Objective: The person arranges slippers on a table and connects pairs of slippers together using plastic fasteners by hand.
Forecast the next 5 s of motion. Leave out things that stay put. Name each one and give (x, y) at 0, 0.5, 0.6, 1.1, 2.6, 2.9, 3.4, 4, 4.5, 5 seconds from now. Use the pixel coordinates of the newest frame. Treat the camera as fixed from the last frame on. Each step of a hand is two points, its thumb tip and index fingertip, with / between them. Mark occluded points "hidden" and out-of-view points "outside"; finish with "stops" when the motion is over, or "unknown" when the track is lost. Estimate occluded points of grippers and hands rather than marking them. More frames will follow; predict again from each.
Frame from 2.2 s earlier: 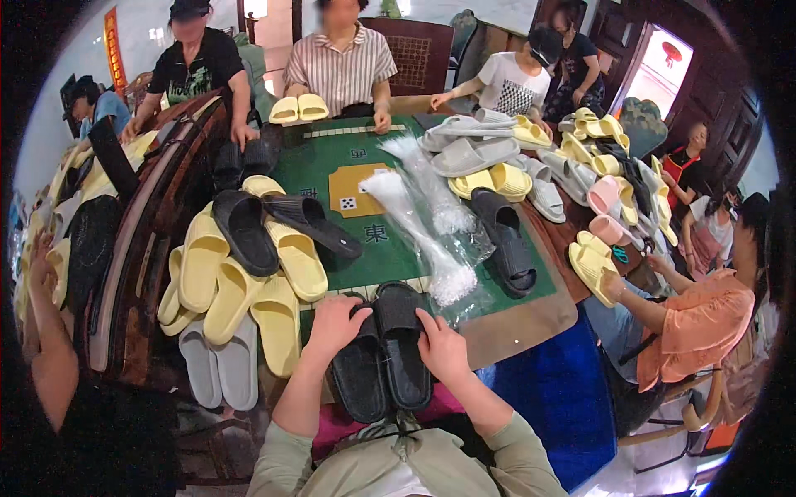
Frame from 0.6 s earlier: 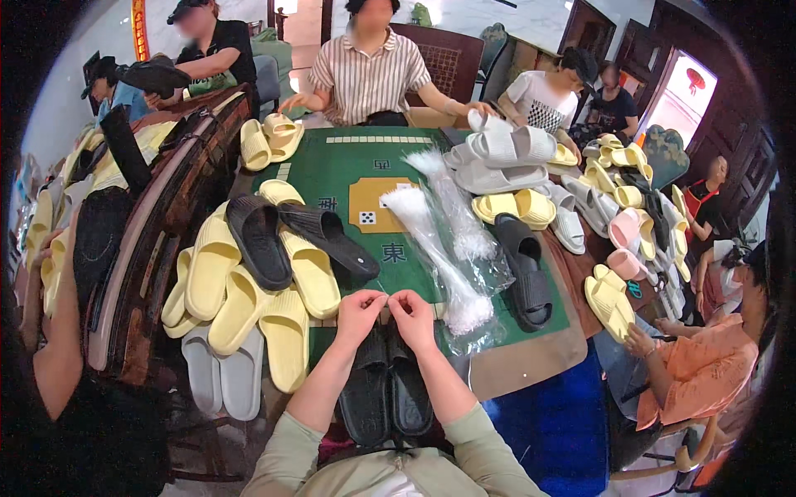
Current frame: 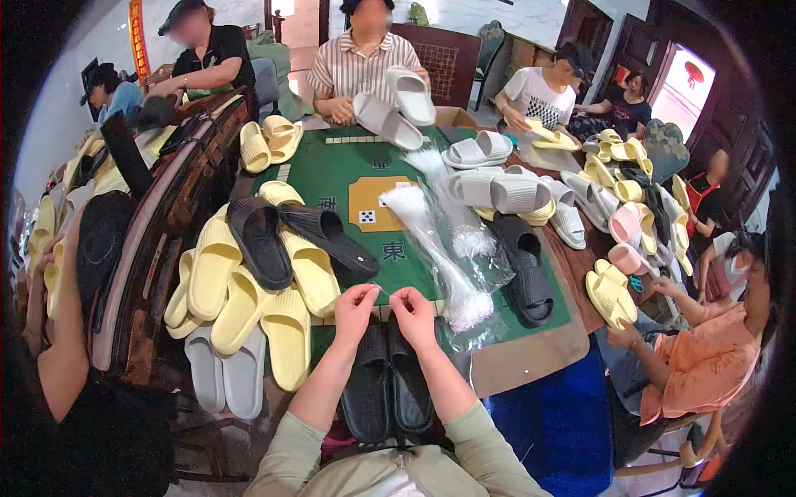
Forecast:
black slipper (left foot, first pair): (367, 380) (367, 380) (367, 380) (367, 380) (356, 364) (264, 311) (192, 285) (207, 304) stops
black slipper (right foot, first pair): (409, 375) (409, 375) (409, 375) (409, 375) (402, 399) (325, 340) (250, 281) (257, 285) stops
black slipper (left foot, second pair): (519, 255) (519, 255) (519, 255) (519, 255) (519, 255) (521, 249) (539, 283) (493, 322) hidden hidden
black slipper (right foot, second pair): (530, 285) (530, 285) (530, 285) (530, 285) (530, 285) (536, 278) (540, 317) (474, 359) hidden hidden
left hand: (379, 291)/(379, 288) (380, 293)/(381, 288) (385, 296)/(386, 291) (381, 293)/(383, 289) (382, 371)/(366, 376) (289, 341)/(274, 349) (225, 272)/(209, 284) (347, 387)/(327, 344) (407, 409)/(407, 371) (368, 399)/(372, 373)
right hand: (394, 297)/(395, 299) (394, 296)/(396, 298) (394, 296)/(396, 297) (395, 296)/(397, 298) (401, 334)/(404, 328) (515, 278)/(525, 263) (527, 307)/(539, 307) (479, 349)/(493, 354) (461, 334)/(448, 343) (161, 351)/(252, 346)

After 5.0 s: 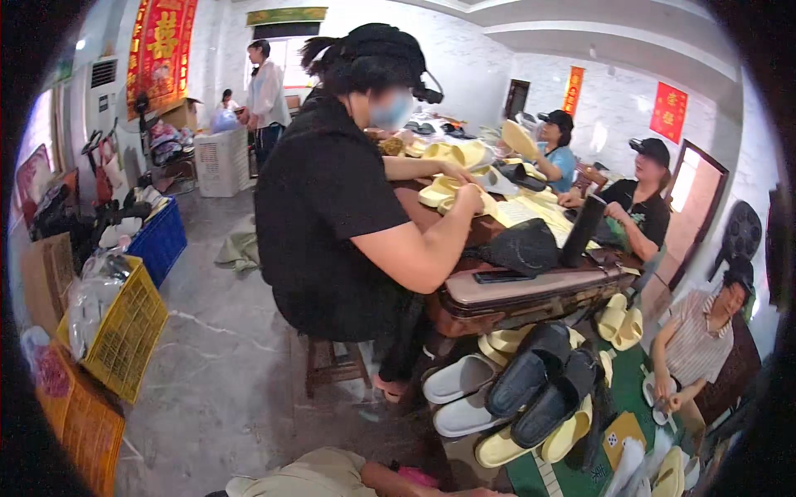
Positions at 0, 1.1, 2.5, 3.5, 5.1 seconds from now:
left hand: outside outside outside outside (565, 486)/(559, 485)
right hand: (573, 380)/(560, 427) outside outside outside outside

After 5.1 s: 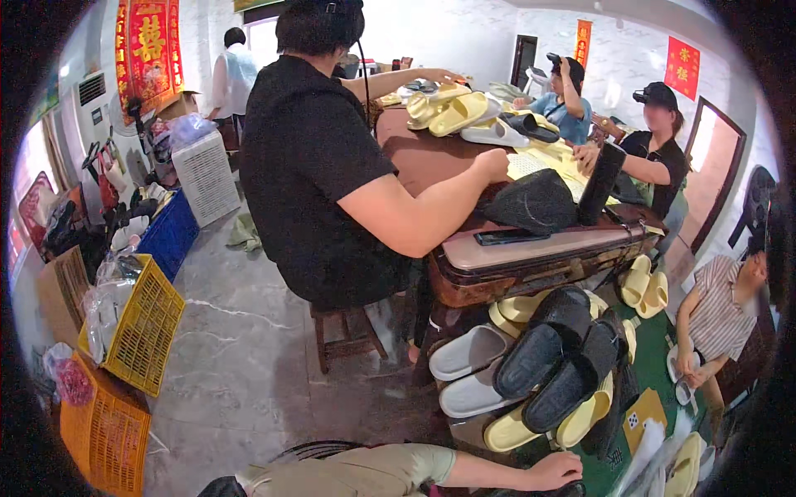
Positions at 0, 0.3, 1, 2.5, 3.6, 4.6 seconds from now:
left hand: (579, 476)/(573, 475) (578, 476)/(574, 474) (582, 490)/(576, 486) (584, 464)/(586, 465) (579, 468)/(583, 468) (574, 478)/(576, 475)

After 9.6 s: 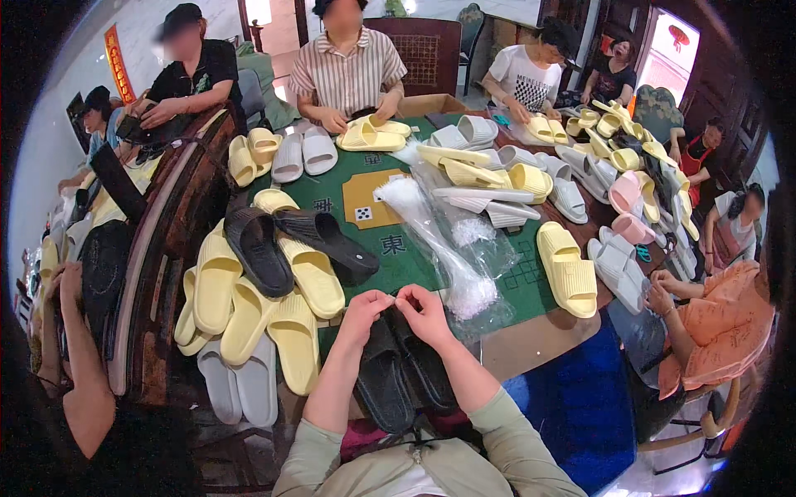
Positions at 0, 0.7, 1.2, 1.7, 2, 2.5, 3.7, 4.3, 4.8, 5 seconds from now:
black slipper (left foot, second pair): (382, 375) (382, 375) (382, 375) (367, 370) (350, 363) (182, 261) (192, 280) stops
black slipper (right foot, second pair): (425, 362) (425, 362) (425, 362) (415, 372) (409, 377) (237, 262) (243, 266) stops
yellow slipper (left foot): (561, 255) (561, 255) (561, 255) (561, 255) (561, 255) (561, 255) (500, 257) (400, 343) (370, 385) (367, 383)
yellow slipper (right foot): (572, 283) (572, 283) (572, 283) (572, 283) (572, 283) (572, 283) (527, 301) (449, 370) (426, 396) (416, 383)
left hand: (390, 296)/(389, 303) (394, 298)/(391, 303) (388, 297)/(383, 295) (412, 365)/(386, 336) (386, 372)/(388, 349) (207, 253)/(200, 229) (378, 357)/(360, 315) (393, 354)/(375, 319) (359, 365)/(364, 338) (357, 370)/(358, 343)
right hand: (399, 301)/(401, 300) (398, 303)/(402, 303) (416, 284)/(418, 285) (427, 300)/(428, 306) (453, 319)/(451, 314) (419, 350)/(421, 348) (519, 332)/(527, 321) (428, 393)/(429, 383) (465, 410)/(457, 401) (437, 389)/(425, 372)

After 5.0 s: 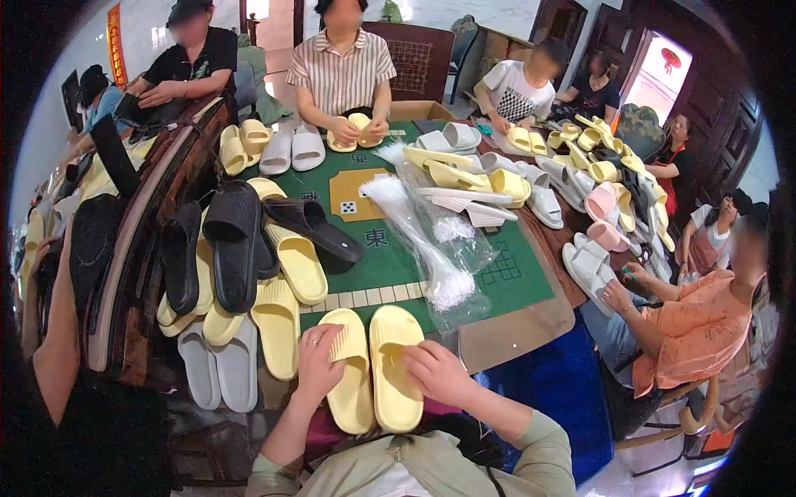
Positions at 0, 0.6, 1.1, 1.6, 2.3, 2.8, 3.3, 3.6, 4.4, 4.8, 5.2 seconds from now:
yellow slipper (left foot): (347, 370) (360, 352) stops
yellow slipper (right foot): (397, 368) (404, 337) stops
thin clear plastic fastener: hidden hidden hidden (442, 306) (582, 365) (446, 368) (388, 375) (391, 382) (367, 349) (362, 328) (375, 331)
left hand: (338, 356)/(340, 329) (350, 339)/(349, 311) (352, 337)/(350, 313) (350, 339)/(349, 312) (350, 338)/(348, 312) (378, 365)/(375, 342) (374, 374)/(376, 366) (383, 380)/(384, 375) (346, 309)/(332, 315) (356, 304)/(351, 306) (336, 277)/(342, 282)
right hand: (417, 377)/(405, 358) (447, 354)/(444, 354) (441, 317)/(446, 314) (441, 309)/(446, 311) (612, 372)/(607, 380) (456, 372)/(458, 377) (395, 381)/(395, 390) (394, 380)/(392, 389) (368, 354)/(379, 356) (363, 347)/(373, 347) (406, 374)/(410, 372)

